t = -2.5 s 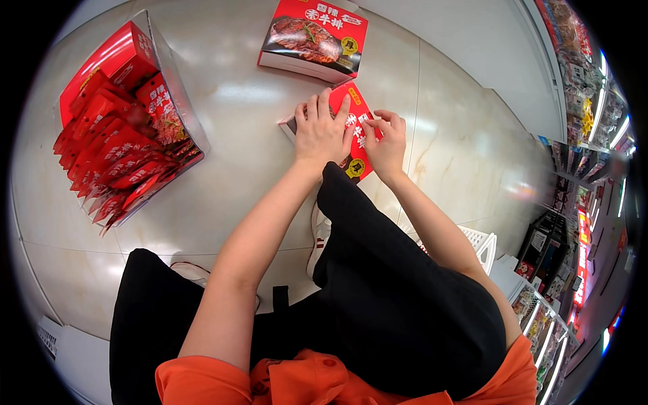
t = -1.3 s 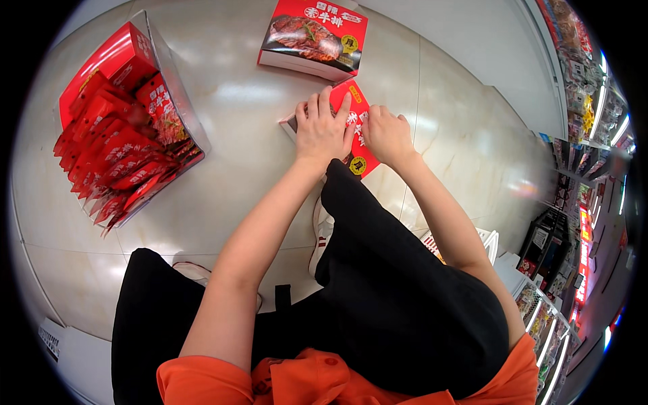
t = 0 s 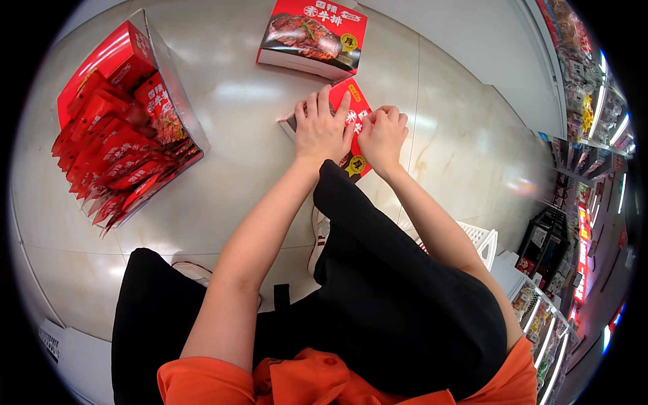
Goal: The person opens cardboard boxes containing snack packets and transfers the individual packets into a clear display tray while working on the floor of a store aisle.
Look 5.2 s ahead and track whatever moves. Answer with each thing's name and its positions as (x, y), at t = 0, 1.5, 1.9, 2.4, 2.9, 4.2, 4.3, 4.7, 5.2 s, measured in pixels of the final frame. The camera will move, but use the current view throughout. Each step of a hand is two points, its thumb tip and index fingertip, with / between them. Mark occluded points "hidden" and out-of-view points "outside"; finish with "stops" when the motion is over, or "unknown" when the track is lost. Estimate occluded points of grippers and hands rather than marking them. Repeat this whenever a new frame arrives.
right hand: (367, 121)/(371, 119) (362, 114)/(374, 78) (363, 118)/(372, 92) (389, 116)/(397, 114) (366, 124)/(369, 118) (361, 124)/(367, 119) (361, 123)/(366, 118) (379, 116)/(387, 119) (365, 126)/(367, 119)

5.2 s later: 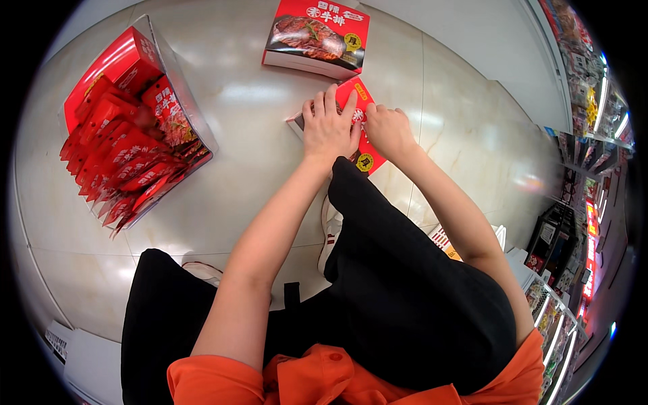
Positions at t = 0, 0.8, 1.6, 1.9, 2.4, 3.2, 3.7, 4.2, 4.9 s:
red cardboard snack box: (344, 129) (342, 129) (342, 129) (347, 129) (343, 129) (344, 129) (346, 129) (340, 144) (352, 138)
left hand: (356, 121)/(352, 93) (354, 123)/(350, 93) (356, 123)/(352, 94) (357, 124)/(356, 94) (356, 123)/(354, 94) (356, 122)/(354, 94) (356, 123)/(354, 95) (333, 145)/(336, 112) (348, 126)/(353, 99)
right hand: (371, 124)/(374, 117) (416, 110)/(424, 117) (374, 118)/(377, 119) (402, 106)/(405, 115) (373, 119)/(376, 119) (371, 120)/(385, 122) (372, 116)/(378, 118) (373, 143)/(378, 149) (374, 130)/(390, 130)

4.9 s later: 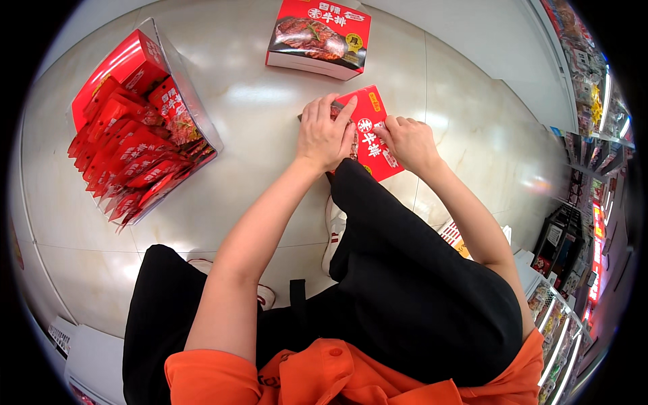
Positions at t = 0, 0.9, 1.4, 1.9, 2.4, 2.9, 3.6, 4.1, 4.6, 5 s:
red cardboard snack box: (354, 137) (354, 134) (364, 114) (356, 108) (360, 109) (366, 109) (353, 117) stops
stack of red snack packets: hidden hidden (380, 125) (380, 125) (380, 125) (388, 129) (89, 159) (65, 105) (92, 89) (126, 85)
left hand: (350, 125)/(355, 98) (328, 128)/(314, 97) (338, 97)/(322, 64) (351, 36)/(335, 53) (332, 37)/(320, 53) (338, 38)/(325, 42) (174, 141)/(213, 116) (135, 96)/(150, 81) (93, 99)/(96, 64) (114, 93)/(116, 77)
right hand: (377, 129)/(393, 129) (371, 120)/(377, 142) (436, 76)/(433, 93) (378, 161)/(364, 138) (409, 163)/(418, 159) (401, 134)/(394, 131) (161, 117)/(158, 43) (119, 104)/(78, 48) (129, 75)/(130, 58) (161, 71)/(156, 50)

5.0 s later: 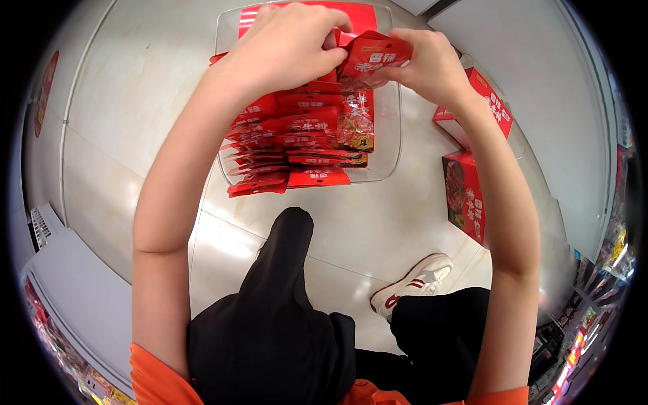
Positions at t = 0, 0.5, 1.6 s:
stack of red snack packets: (371, 63) (362, 63) (387, 78)
left hand: (338, 52)/(342, 36) (340, 50)/(355, 28) (365, 45)/(387, 20)
right hand: (385, 73)/(386, 47) (388, 62)/(387, 64) (513, 216)/(516, 226)

